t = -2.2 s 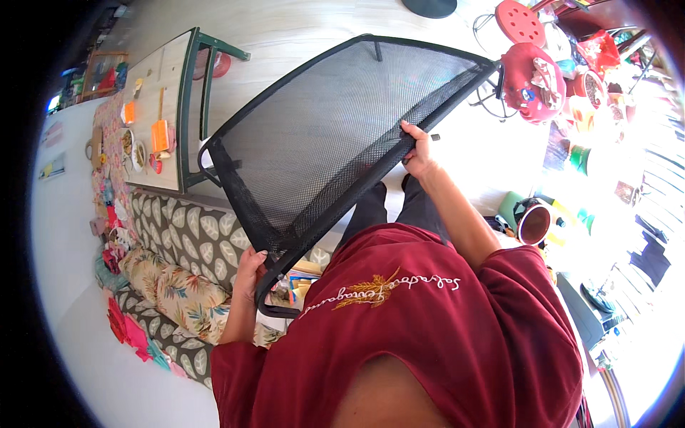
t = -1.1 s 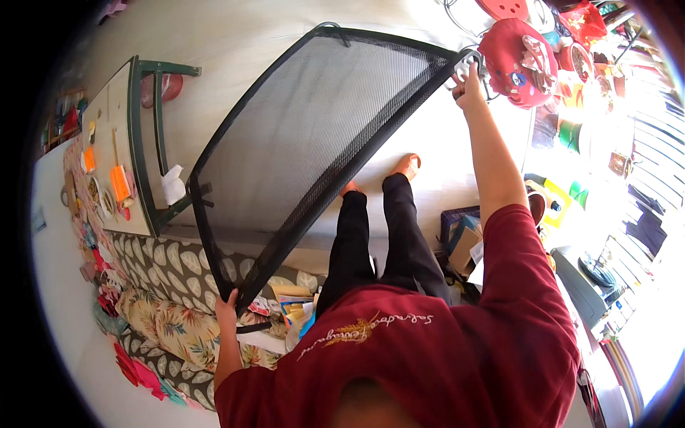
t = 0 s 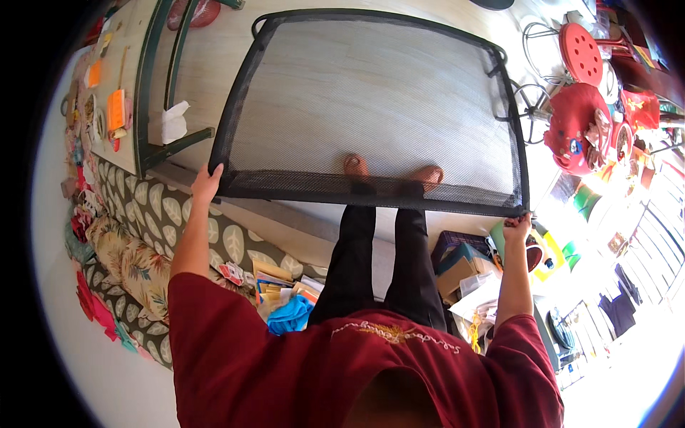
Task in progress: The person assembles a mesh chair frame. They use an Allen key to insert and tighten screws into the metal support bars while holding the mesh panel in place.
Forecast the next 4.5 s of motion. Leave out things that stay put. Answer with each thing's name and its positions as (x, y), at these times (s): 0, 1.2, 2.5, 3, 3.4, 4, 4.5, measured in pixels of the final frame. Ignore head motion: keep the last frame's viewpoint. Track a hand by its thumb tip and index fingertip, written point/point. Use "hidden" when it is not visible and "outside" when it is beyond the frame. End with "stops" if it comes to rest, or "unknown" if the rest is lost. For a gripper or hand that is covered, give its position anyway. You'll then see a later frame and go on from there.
black mesh chair frame: (372, 107) (372, 109) (363, 107) (362, 80) (335, 82) (308, 43) outside
black Allen key tool: (529, 218) (472, 175) hidden (500, 193) (490, 221) (497, 59) hidden
left hand: (219, 165)/(208, 163) (305, 151)/(283, 142) (299, 153)/(287, 162) (295, 167)/(300, 163) (240, 170)/(247, 163) (185, 144)/(195, 139) (397, 332)/(424, 346)
right hand: (531, 211)/(523, 217) (475, 171)/(464, 172) (476, 155)/(476, 169) (479, 187)/(477, 190) (456, 195)/(443, 194) (390, 11)/(393, 19) unknown

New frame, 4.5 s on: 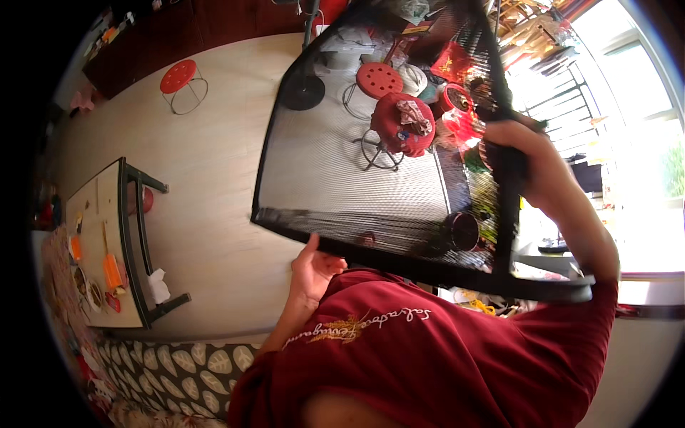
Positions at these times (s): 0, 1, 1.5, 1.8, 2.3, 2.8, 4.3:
black mesh chair frame: (385, 150) (561, 139) (558, 112) (558, 108) (537, 73) (516, 53) (452, 35)
black Allen key tool: (538, 126) (618, 158) (613, 141) (599, 121) hidden hidden hidden
left hand: (308, 232)/(332, 238) (521, 122)/(524, 130) (550, 94)/(550, 101) (539, 95)/(540, 99) (513, 65)/(517, 70) (488, 39)/(489, 46) (493, 185)/(487, 183)
right hand: (490, 130)/(482, 127) (625, 164)/(618, 165) (615, 142)/(615, 142) (604, 118)/(600, 121) (571, 68)/(567, 67) (540, 42)/(539, 41) (502, 3)/(499, 2)

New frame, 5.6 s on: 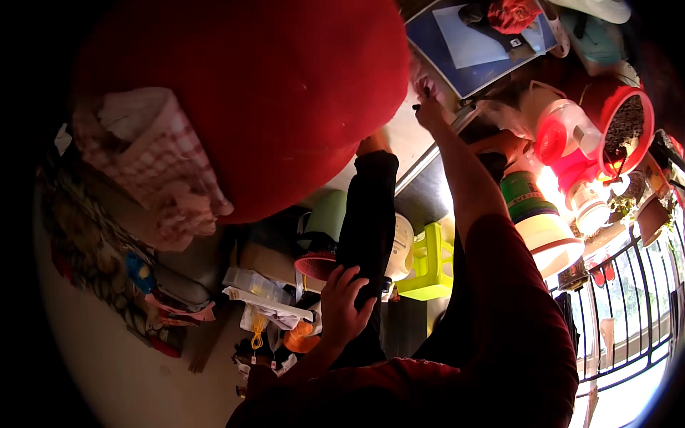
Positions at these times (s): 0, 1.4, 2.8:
red and white checkered cloth: (155, 160) (165, 131) (124, 349)
pink cloth: (423, 81) (226, 197) (136, 366)
black Allen key tool: (417, 107) (433, 251) hidden
left hand: (373, 300)/(366, 281) (196, 153)/(186, 128) (129, 347)/(117, 338)
right hand: (416, 105)/(416, 90) (414, 260)/(403, 234) unknown

